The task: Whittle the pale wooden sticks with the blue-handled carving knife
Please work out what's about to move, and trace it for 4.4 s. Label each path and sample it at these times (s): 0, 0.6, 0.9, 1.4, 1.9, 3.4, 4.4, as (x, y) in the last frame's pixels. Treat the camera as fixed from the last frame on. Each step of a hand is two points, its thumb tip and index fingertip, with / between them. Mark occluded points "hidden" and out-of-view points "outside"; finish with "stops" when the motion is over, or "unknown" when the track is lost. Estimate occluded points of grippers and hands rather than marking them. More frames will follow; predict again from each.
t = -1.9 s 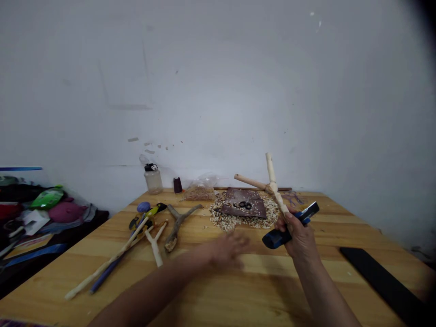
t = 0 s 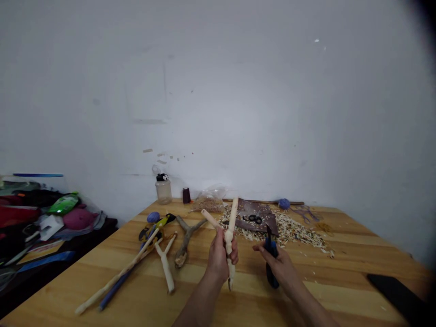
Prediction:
pale Y-shaped wooden stick: (229, 237) (237, 243) (231, 242) (233, 239) (233, 235) (228, 242) (235, 240)
blue-handled carving knife: (272, 259) (271, 253) (273, 255) (267, 249) (261, 248) (260, 251) (260, 252)
left hand: (219, 226)/(232, 238) (245, 245)/(239, 245) (239, 239)/(233, 248) (236, 237)/(233, 239) (232, 237)/(234, 227) (239, 238)/(232, 244) (241, 248)/(236, 237)
right hand: (260, 246)/(261, 246) (260, 250)/(259, 240) (261, 250)/(259, 244) (258, 240)/(256, 236) (251, 244)/(251, 245) (252, 247)/(250, 247) (260, 252)/(251, 242)

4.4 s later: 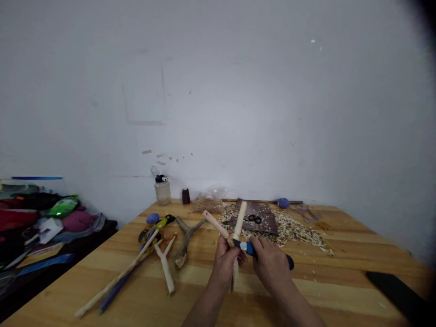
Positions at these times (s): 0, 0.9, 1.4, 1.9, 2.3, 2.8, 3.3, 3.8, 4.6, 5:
left hand: (240, 248)/(235, 237) (243, 244)/(236, 247) (243, 242)/(235, 246) (243, 246)/(233, 235) (242, 246)/(235, 234) (241, 246)/(236, 242) (242, 247)/(234, 234) (242, 246)/(238, 241) (239, 246)/(232, 236) (240, 247)/(234, 237)

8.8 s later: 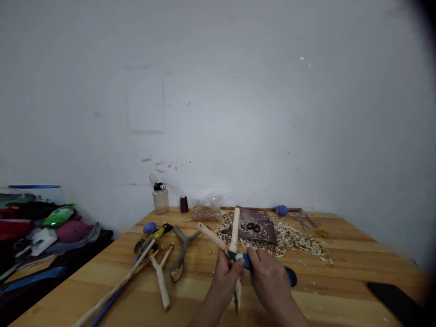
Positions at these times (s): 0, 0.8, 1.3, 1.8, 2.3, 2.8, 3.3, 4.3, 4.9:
blue-handled carving knife: (258, 266) (258, 266) (258, 265) (258, 265) (263, 255) (256, 262) (257, 266) stops
left hand: (242, 258)/(232, 247) (239, 258)/(231, 244) (239, 258)/(231, 247) (239, 258)/(231, 247) (231, 249)/(229, 244) (235, 251)/(234, 249) (243, 257)/(237, 249) (243, 256)/(237, 255) (244, 259)/(236, 250)
right hand: (255, 261)/(249, 255) (255, 262)/(248, 255) (256, 262)/(248, 252) (255, 261)/(248, 251) (252, 247)/(251, 243) (255, 261)/(249, 256) stops

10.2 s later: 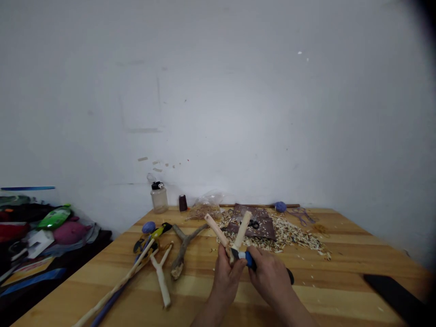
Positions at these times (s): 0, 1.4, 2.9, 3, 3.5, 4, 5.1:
pale Y-shaped wooden stick: (232, 250) (232, 251) (232, 243) (232, 243) (234, 245) (235, 247) (242, 250)
blue-handled carving knife: (258, 263) (260, 262) (256, 257) (255, 257) (254, 260) (252, 259) (263, 248)
left hand: (244, 257)/(234, 251) (242, 256)/(233, 251) (233, 246)/(233, 245) (233, 246)/(233, 245) (234, 246)/(236, 247) (235, 250)/(237, 253) (240, 251)/(240, 250)
right hand: (254, 263)/(249, 258) (255, 260)/(251, 256) (254, 258)/(250, 258) (250, 257)/(248, 260) (246, 258)/(247, 265) (240, 260)/(246, 267) (258, 246)/(256, 244)

